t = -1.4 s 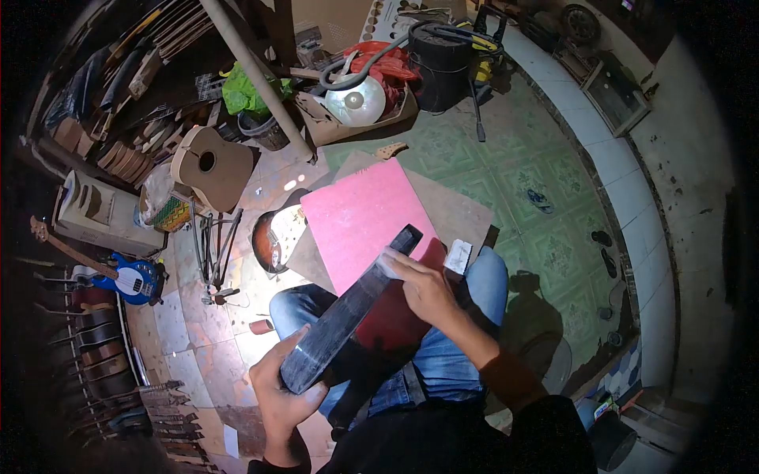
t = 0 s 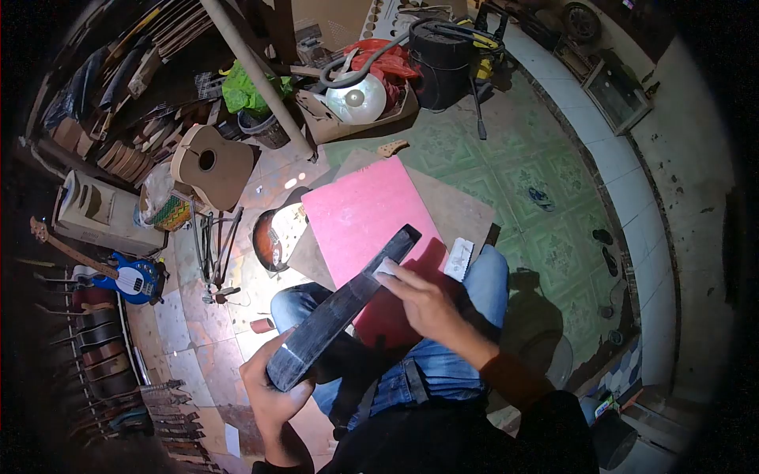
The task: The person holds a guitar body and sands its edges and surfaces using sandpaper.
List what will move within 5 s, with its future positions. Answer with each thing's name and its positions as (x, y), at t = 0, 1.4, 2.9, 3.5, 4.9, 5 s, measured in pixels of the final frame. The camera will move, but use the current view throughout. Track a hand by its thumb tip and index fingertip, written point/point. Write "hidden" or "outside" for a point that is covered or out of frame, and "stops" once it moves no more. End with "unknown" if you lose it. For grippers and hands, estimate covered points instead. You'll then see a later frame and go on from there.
folded piece of sandpaper: (387, 269) (406, 237) (399, 255) (402, 249) (379, 270) (377, 278)
right hand: (411, 290)/(383, 274) (418, 261)/(396, 239) (419, 271)/(394, 253) (418, 274)/(401, 243) (404, 294)/(376, 267) (402, 299)/(376, 270)

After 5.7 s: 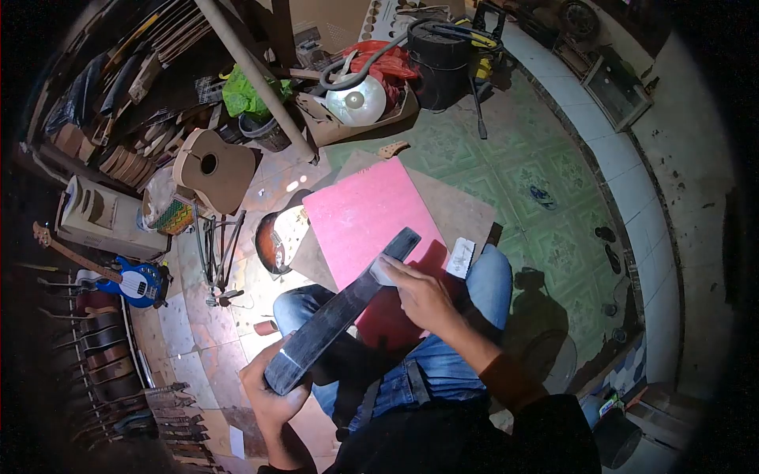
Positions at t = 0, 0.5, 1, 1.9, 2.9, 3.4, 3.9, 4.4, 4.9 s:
black guitar body: (338, 315) (336, 315) (338, 316) (339, 315) (339, 318) (328, 317) (313, 314) stops
folded piece of sandpaper: (382, 270) (398, 253) (419, 239) (418, 239) (367, 288) (436, 244) (375, 253) (404, 224) (414, 227)
left hand: (302, 379)/(286, 340) (298, 375)/(284, 340) (299, 376)/(285, 342) (300, 372)/(284, 340) (305, 374)/(291, 337) (287, 373)/(274, 340) (277, 364)/(259, 337) stops
right hand: (396, 293)/(377, 262) (419, 279)/(394, 255) (429, 260)/(412, 234) (429, 259)/(413, 233) (390, 326)/(362, 280) (442, 258)/(438, 227) (383, 285)/(370, 251) (409, 247)/(402, 208) (415, 247)/(406, 217)

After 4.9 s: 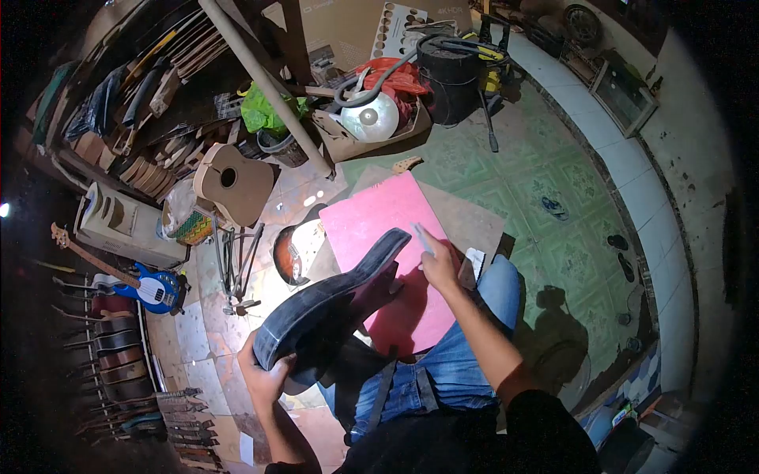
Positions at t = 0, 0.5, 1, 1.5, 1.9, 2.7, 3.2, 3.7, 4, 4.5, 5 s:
black guitar body: (325, 309) (327, 310) (327, 310) (326, 310) (327, 310) (337, 317) stops
folded piece of sandpaper: (423, 237) (369, 268) (366, 266) (360, 269) (398, 237) (390, 268) (407, 255) (412, 251) (409, 256) (392, 270) (347, 369)
left hand: (289, 358)/(274, 331) (291, 355)/(275, 327) (300, 351)/(282, 326) (299, 351)/(280, 325) (295, 357)/(278, 328) (301, 369)/(287, 338) stops
right hand: (424, 256)/(416, 227) (378, 305)/(366, 270) (370, 305)/(364, 263) (376, 300)/(359, 266) (411, 264)/(397, 232) (416, 295)/(391, 273) (423, 276)/(396, 255) (429, 268)/(406, 247) (428, 273)/(403, 252) (415, 293)/(389, 271) (386, 381)/(366, 369)

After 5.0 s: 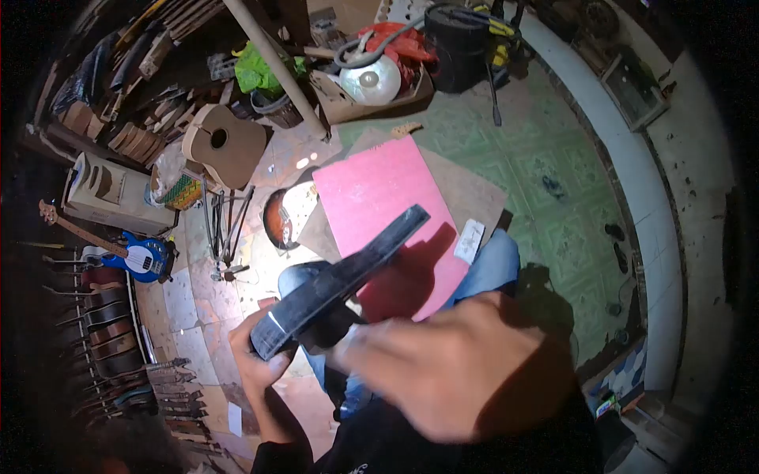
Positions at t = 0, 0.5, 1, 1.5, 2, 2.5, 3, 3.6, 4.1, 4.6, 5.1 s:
black guitar body: (332, 289) (384, 247) (336, 286) (338, 285) (335, 286) (334, 288) (332, 294) (337, 300) (340, 300) (342, 300) (348, 296)
folded piece of sandpaper: (344, 352) (396, 269) (422, 224) (394, 249) (397, 239) (366, 267) (355, 280) (356, 287) (369, 278) (362, 283) (402, 244)
left hand: (286, 347)/(275, 309) (280, 344)/(266, 308) (284, 347)/(264, 311) (284, 348)/(270, 313) (285, 346)/(272, 312) (283, 348)/(274, 316) (286, 350)/(276, 315) (293, 355)/(285, 320) (298, 355)/(289, 320) stops
right hand: (389, 367)/(365, 352) (340, 372)/(359, 352) (436, 240)/(415, 216) (421, 267)/(397, 241) (417, 270)/(393, 240) (392, 291)/(371, 255) (384, 307)/(353, 279) (392, 321)/(355, 291) (401, 305)/(363, 278) (392, 310)/(357, 283) (421, 269)/(395, 238)

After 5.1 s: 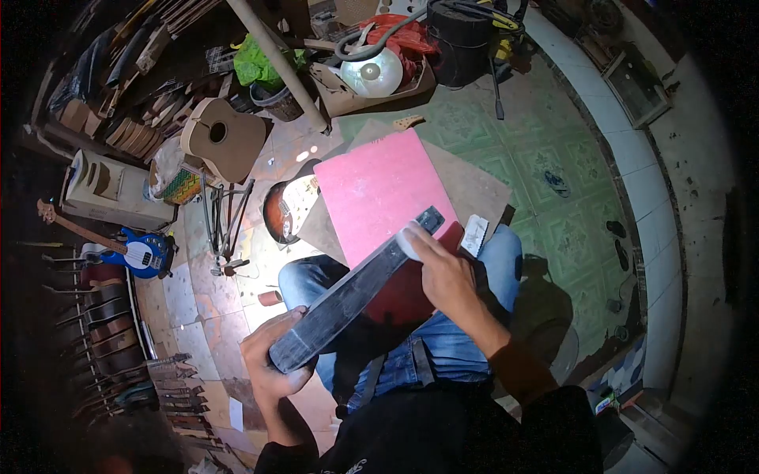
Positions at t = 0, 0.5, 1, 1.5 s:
folded piece of sandpaper: (408, 242) (414, 245) (453, 219) (440, 229)
right hand: (427, 268)/(401, 236) (438, 267)/(418, 239) (459, 243)/(448, 211) (443, 244)/(433, 221)

